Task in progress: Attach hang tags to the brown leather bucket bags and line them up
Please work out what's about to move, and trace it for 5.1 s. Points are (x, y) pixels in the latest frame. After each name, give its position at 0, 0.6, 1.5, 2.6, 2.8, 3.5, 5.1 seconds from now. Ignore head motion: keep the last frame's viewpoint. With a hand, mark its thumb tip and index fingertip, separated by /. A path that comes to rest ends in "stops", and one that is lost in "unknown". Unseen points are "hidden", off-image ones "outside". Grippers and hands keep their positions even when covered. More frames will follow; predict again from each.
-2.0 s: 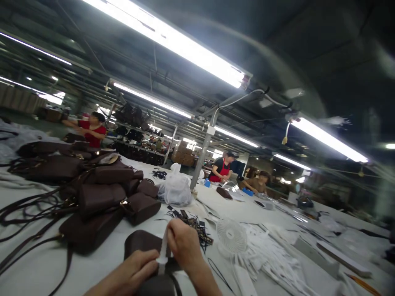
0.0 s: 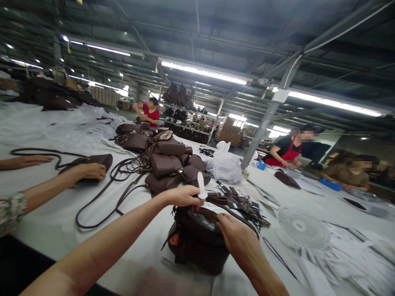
brown leather bucket bag with black hang tag: (201, 240) (211, 240) (209, 239) (204, 233) (206, 231) (210, 237) (198, 216)
white paper strip: (202, 186) (210, 194) (212, 205) hidden hidden hidden hidden
left hand: (202, 205)/(201, 208) (213, 223)/(214, 224) (207, 235)/(210, 237) (205, 239)/(206, 236) (203, 244)/(203, 231) unknown
right hand: (221, 222)/(214, 217) (209, 204)/(210, 208) (217, 222)/(211, 221) unknown

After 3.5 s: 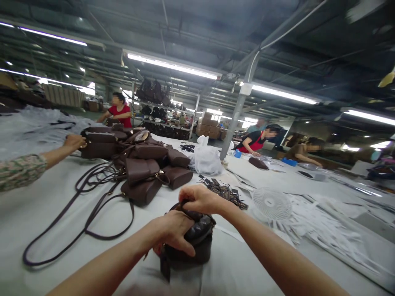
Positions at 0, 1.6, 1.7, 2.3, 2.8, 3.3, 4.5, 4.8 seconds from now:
brown leather bucket bag with black hang tag: (190, 238) (180, 218) (180, 220) (179, 230) (179, 239) (185, 243) (223, 247) (221, 237)
right hand: (189, 205)/(182, 202) (191, 211)/(194, 197) unknown

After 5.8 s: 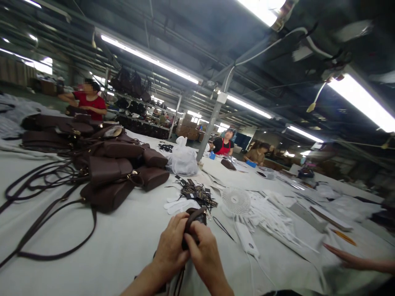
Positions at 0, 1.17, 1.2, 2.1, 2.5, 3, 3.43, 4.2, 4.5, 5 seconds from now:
brown leather bucket bag with black hang tag: (188, 243) (192, 236) (192, 237) (185, 242) (175, 240) (183, 258) (181, 268) (194, 257) (188, 260) (183, 266)
left hand: (188, 243)/(193, 224) (192, 246)/(186, 248) (191, 246)/(186, 248) (168, 220)/(178, 214) (195, 249)/(200, 245) (195, 241)/(197, 248) (185, 236)/(185, 240) (179, 245)/(178, 247) (179, 267)/(184, 250) (184, 262)/(186, 242)
right hand: (190, 234)/(185, 232) (215, 218)/(208, 220) (214, 217)/(209, 220) (205, 220)/(206, 231) (201, 236)/(200, 246) (204, 260)/(213, 232) (191, 255)/(193, 250) (217, 238)/(215, 235) (212, 234)/(209, 233) (190, 233)/(189, 236)

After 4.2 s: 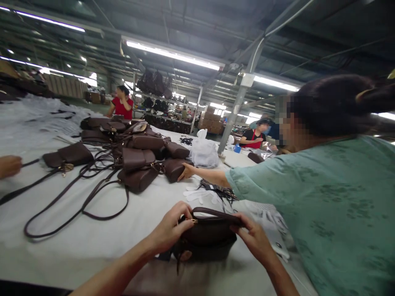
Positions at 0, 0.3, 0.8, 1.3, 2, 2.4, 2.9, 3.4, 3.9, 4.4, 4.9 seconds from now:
brown leather bucket bag with black hang tag: (207, 237) (200, 237) (195, 241) (200, 239) (204, 237) (204, 236) (203, 236) (203, 236) (198, 232) (188, 230) (183, 235)
left hand: (191, 222)/(190, 223) (190, 240)/(195, 227) (196, 238)/(199, 222) (201, 237)/(209, 228) (203, 239)/(210, 241) (203, 234)/(210, 234) (202, 231)/(211, 234) (204, 242)/(209, 236) (195, 239)/(201, 215) (186, 229)/(191, 216) (183, 229)/(189, 220)
right hand: (233, 225)/(231, 222) (226, 220)/(224, 219) (202, 214)/(202, 217) (207, 229)/(205, 226) (219, 237)/(220, 225) (209, 236)/(204, 225) (213, 227)/(206, 230) (210, 218)/(215, 227) (203, 220)/(207, 230) (179, 218)/(182, 228) (177, 219)/(180, 209)

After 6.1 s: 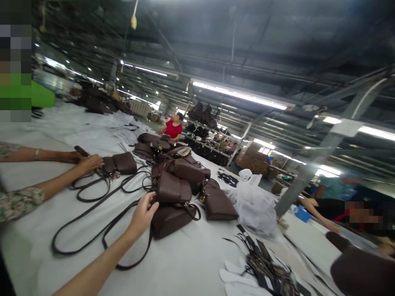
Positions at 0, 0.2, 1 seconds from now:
brown leather bucket bag: (173, 189) (173, 189) (179, 264)
left hand: (159, 202)/(157, 194) (169, 183)/(164, 181) outside/(169, 249)

